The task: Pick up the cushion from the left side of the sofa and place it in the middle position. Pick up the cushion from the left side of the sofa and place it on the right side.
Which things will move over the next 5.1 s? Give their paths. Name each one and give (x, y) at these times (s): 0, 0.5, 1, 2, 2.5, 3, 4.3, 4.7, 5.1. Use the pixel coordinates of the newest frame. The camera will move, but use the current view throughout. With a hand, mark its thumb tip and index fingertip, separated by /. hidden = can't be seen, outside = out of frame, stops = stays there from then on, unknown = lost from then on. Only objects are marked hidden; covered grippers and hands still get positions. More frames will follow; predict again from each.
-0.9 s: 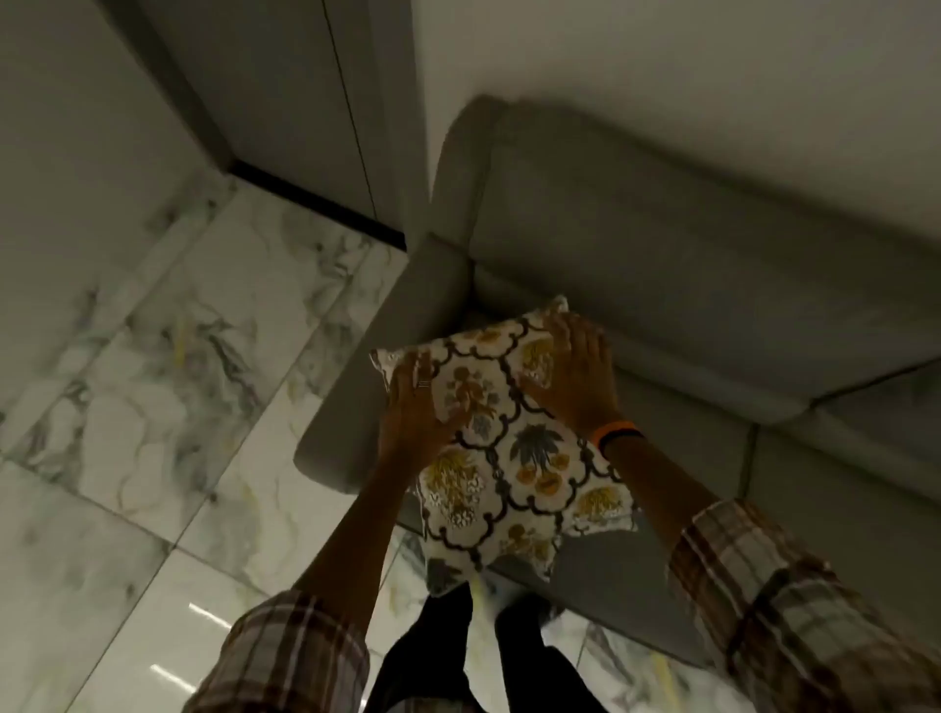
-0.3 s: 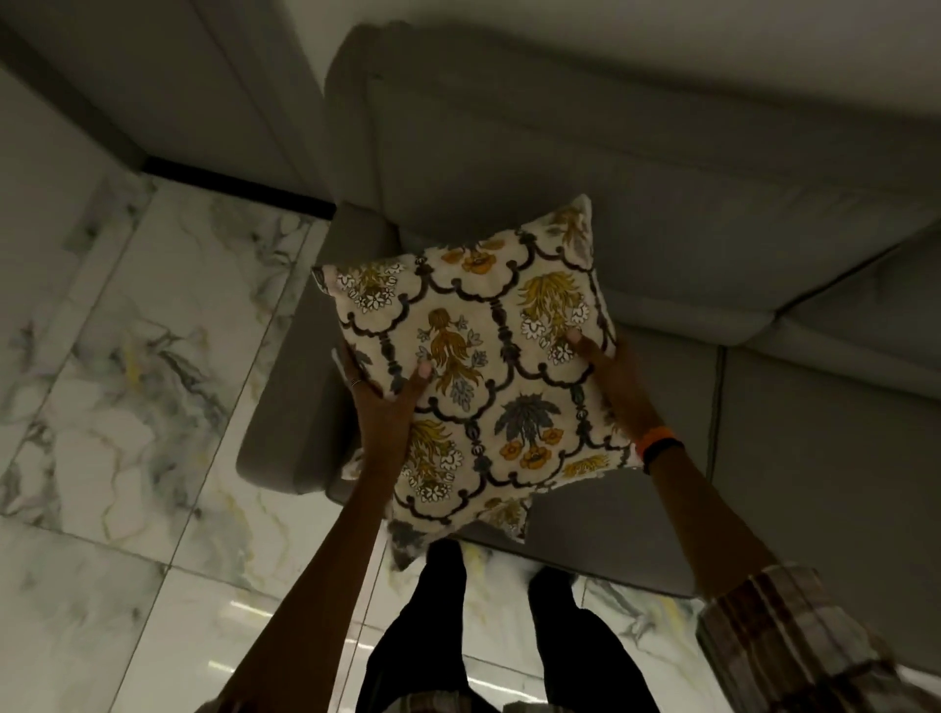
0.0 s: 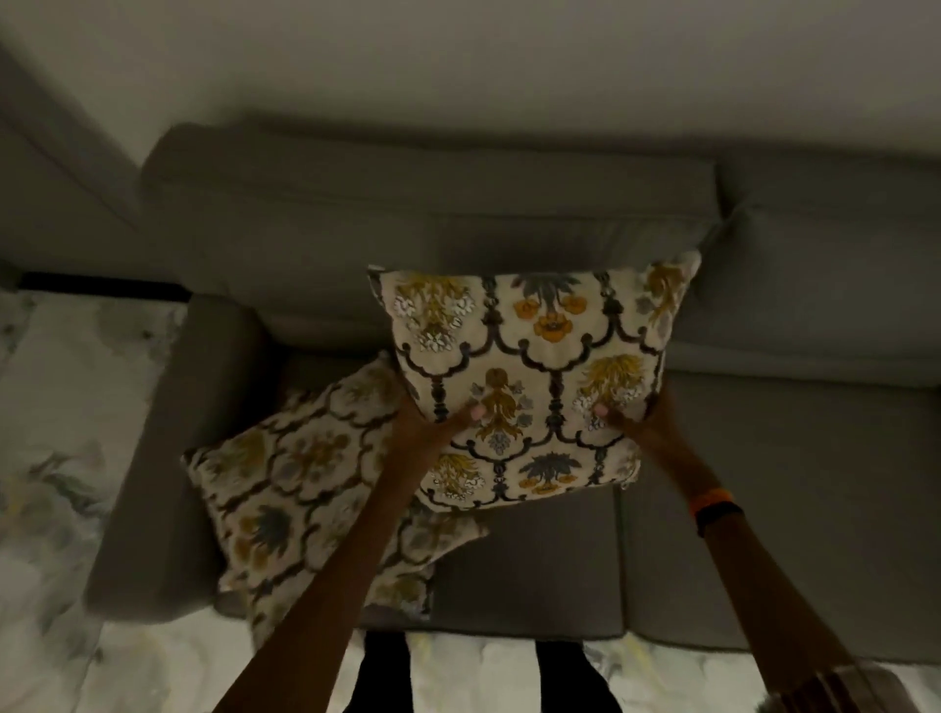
floral patterned cushion: (526, 379) (632, 365) (621, 370) stops
floral patterned cushion: (306, 485) (306, 485) (306, 485) (368, 461) (587, 456) (836, 415) (901, 413) stops
left hand: (481, 410)/(417, 364) (592, 404)/(562, 359) (587, 414)/(516, 380) (287, 486)/(228, 479) (563, 526)/(518, 497) (899, 443)/(822, 397) (903, 452)/(840, 397) (658, 504)/(644, 462) (368, 500)/(347, 462)
right hand: (591, 405)/(622, 370) (671, 406)/(702, 365) (616, 446)/(657, 432) (390, 473)/(403, 439) (681, 463)/(685, 408) outside (937, 466)/outside (670, 493)/(690, 478) (414, 498)/(454, 473)

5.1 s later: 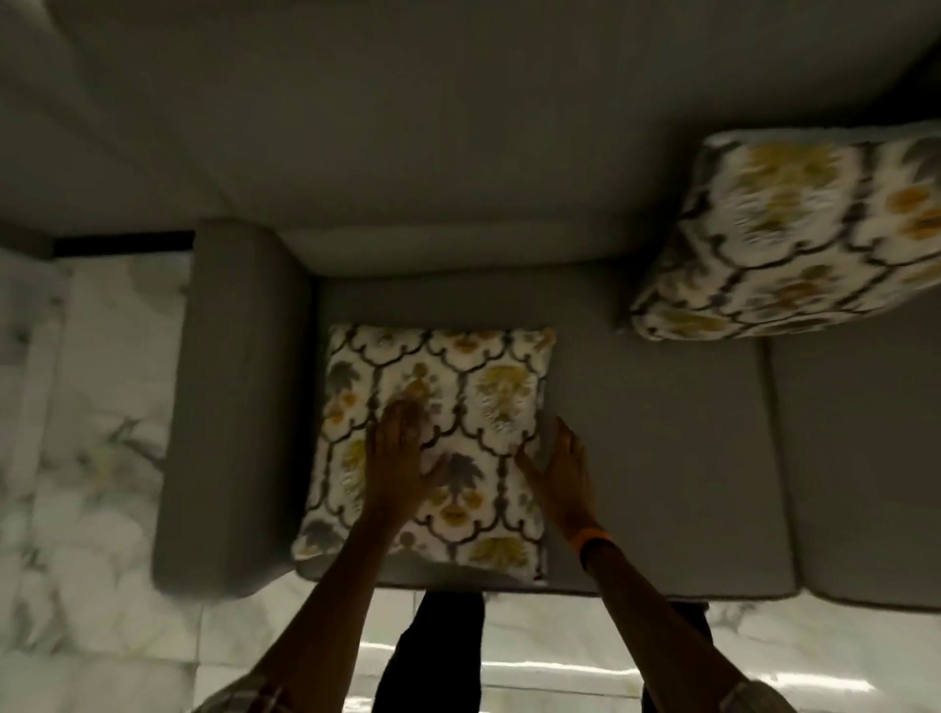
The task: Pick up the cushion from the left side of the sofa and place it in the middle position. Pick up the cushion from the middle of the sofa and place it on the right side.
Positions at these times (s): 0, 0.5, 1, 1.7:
floral patterned cushion: (434, 444) (398, 351) (370, 262) (356, 264)
left hand: (451, 455)/(418, 410) (353, 389)/(297, 336) (350, 334)/(310, 303) (588, 404)/(542, 345)
right hand: (510, 449)/(557, 412) (449, 408)/(475, 359) (412, 314)/(473, 266) (651, 406)/(719, 356)

